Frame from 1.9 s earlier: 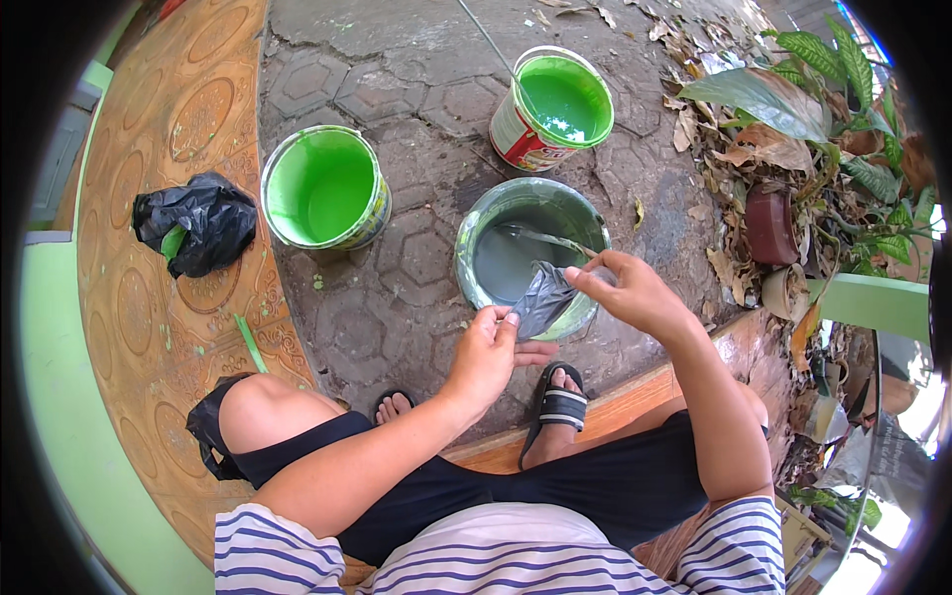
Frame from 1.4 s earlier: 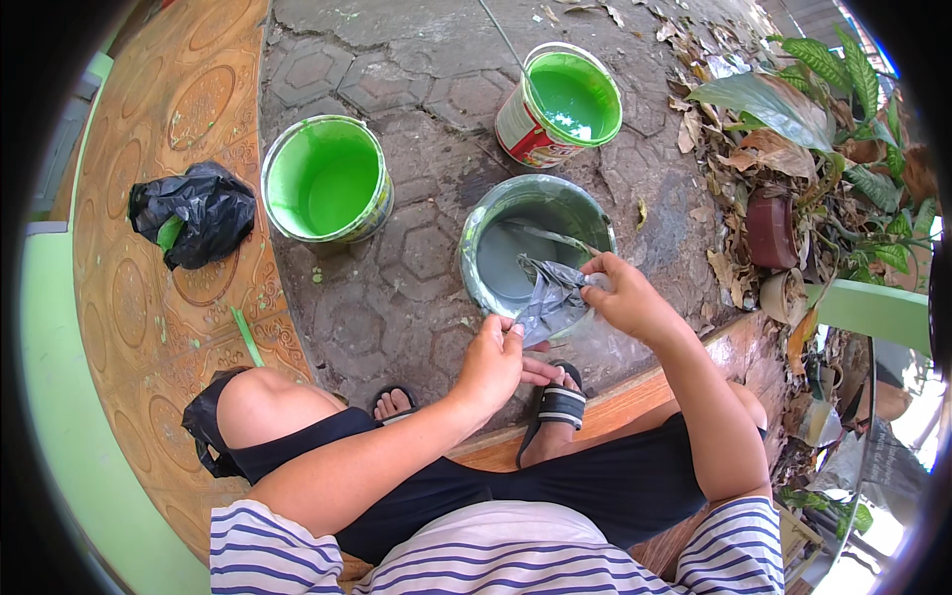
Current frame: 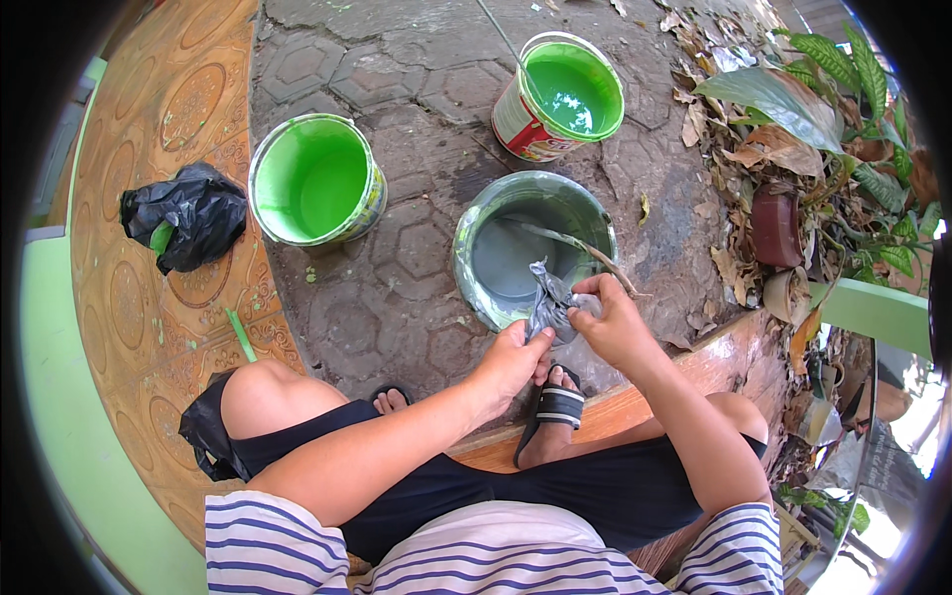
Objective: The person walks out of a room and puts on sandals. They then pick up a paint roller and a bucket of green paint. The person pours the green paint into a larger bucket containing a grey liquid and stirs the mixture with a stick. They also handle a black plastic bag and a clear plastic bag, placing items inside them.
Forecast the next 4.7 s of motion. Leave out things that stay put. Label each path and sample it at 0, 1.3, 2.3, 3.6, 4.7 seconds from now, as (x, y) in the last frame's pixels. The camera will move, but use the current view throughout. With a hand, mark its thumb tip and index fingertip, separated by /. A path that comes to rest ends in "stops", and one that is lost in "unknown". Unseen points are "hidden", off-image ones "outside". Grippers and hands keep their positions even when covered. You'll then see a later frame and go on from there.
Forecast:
clear plastic bag with grey paint: (552, 305) (541, 300) (545, 301) (544, 313) (549, 345)
left hand: (551, 329)/(555, 338) (552, 319)/(562, 329) (539, 318)/(552, 326) (548, 322)/(563, 333) (540, 333)/(529, 323)
right hand: (574, 311)/(582, 292) (561, 318)/(567, 307) (562, 313)/(569, 304) (563, 323)/(569, 316) (526, 324)/(524, 345)

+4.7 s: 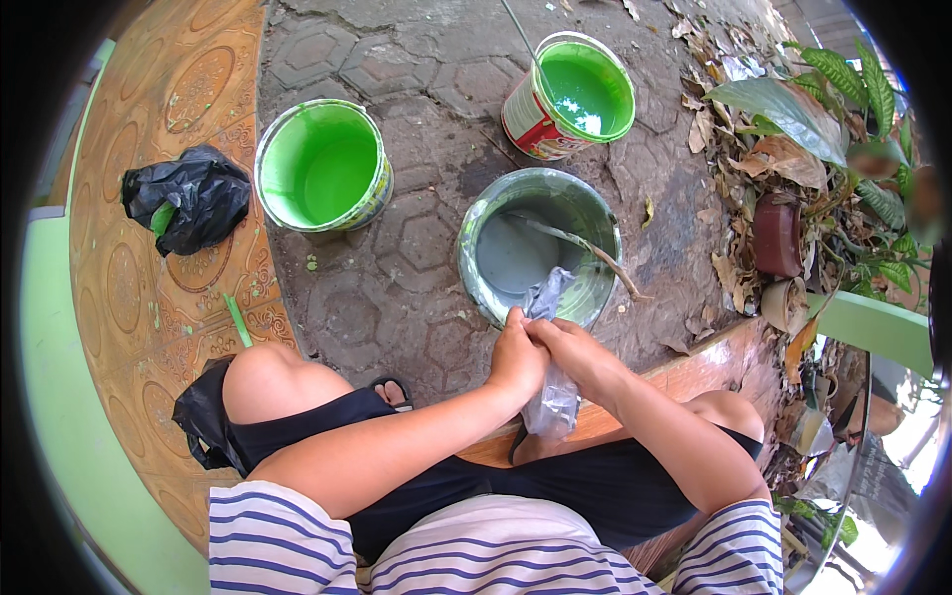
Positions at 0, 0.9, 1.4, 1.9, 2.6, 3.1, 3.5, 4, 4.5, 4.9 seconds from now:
clear plastic bag with grey paint: (550, 342) (557, 346) (553, 354) (557, 352) (565, 346) (571, 339) (572, 339) (576, 337) (577, 369) (568, 364)
left hand: (542, 330)/(531, 320) (556, 326)/(541, 311) (553, 347)/(552, 336) (569, 362)/(559, 348) (568, 364)/(566, 356) (573, 368)/(571, 360) (574, 372)/(572, 363) (585, 362)/(564, 353) (573, 334)/(584, 354) (562, 326)/(558, 336)
right hand: (530, 320)/(525, 341) (548, 297)/(539, 306) (549, 311)/(538, 324) (555, 304)/(545, 316) (556, 294)/(551, 302) (558, 287)/(554, 295) (558, 286)/(553, 294) (558, 278)/(555, 285) (555, 273)/(537, 287) (558, 285)/(533, 300)

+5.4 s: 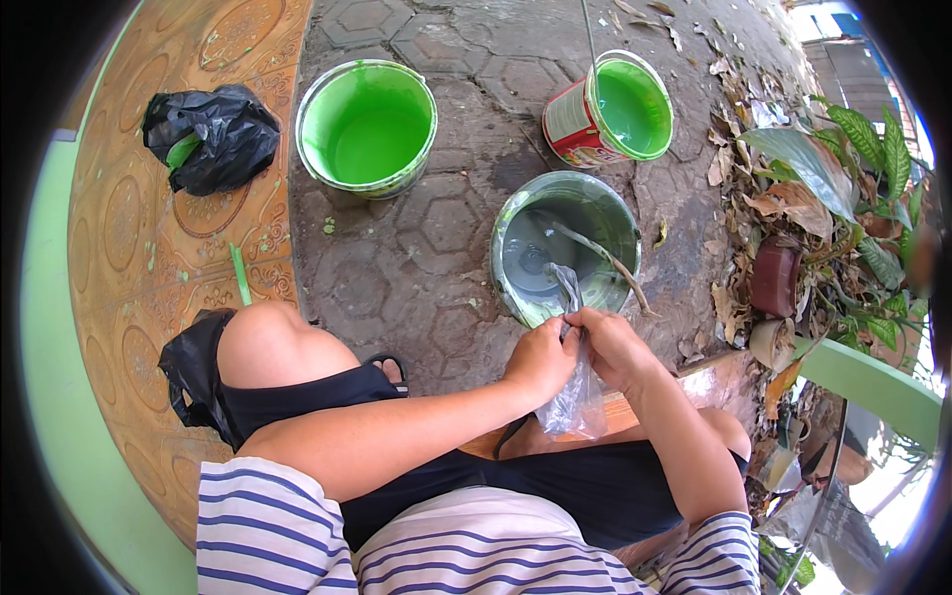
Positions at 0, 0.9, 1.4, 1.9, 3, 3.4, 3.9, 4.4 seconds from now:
clear plastic bag with grey paint: (574, 361) (579, 352) (590, 345) stops
left hand: (577, 328)/(567, 331) (581, 341)/(567, 353) (592, 359)/(577, 369) (592, 363)/(577, 375) unknown
right hand: (573, 313)/(559, 321) (575, 304)/(564, 308) (585, 283)/(580, 287) (581, 277)/(579, 284) (577, 275)/(576, 287) (574, 270)/(575, 285) (565, 269)/(571, 284) (567, 269)/(558, 288)

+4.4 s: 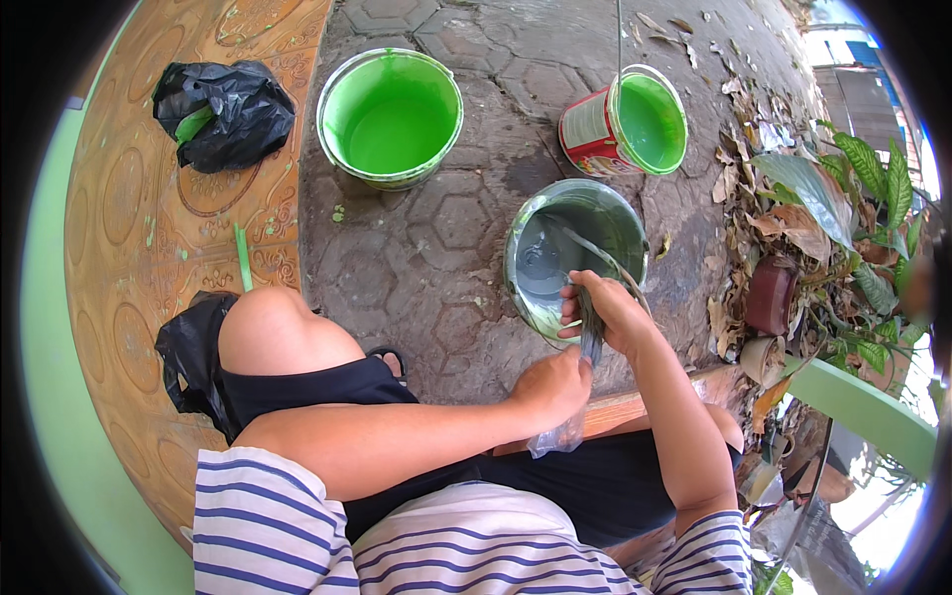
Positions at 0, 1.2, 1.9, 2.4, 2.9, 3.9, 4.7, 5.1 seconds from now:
clear plastic bag with grey paint: (589, 348) (580, 303) (578, 299) (567, 295) (566, 303) (567, 288) (564, 337) (557, 331)
left hand: (587, 360)/(572, 366) (554, 281)/(556, 309) (546, 287)/(545, 292) (559, 308)/(560, 315) (558, 306)/(557, 325) (567, 310)/(570, 321) (565, 298)/(575, 311) (561, 298)/(558, 316)
right hand: (577, 275)/(566, 293) (590, 304)/(589, 302) (594, 301)/(594, 306) (581, 305)/(587, 303) (574, 312)/(578, 312) (578, 306)/(574, 309) stops

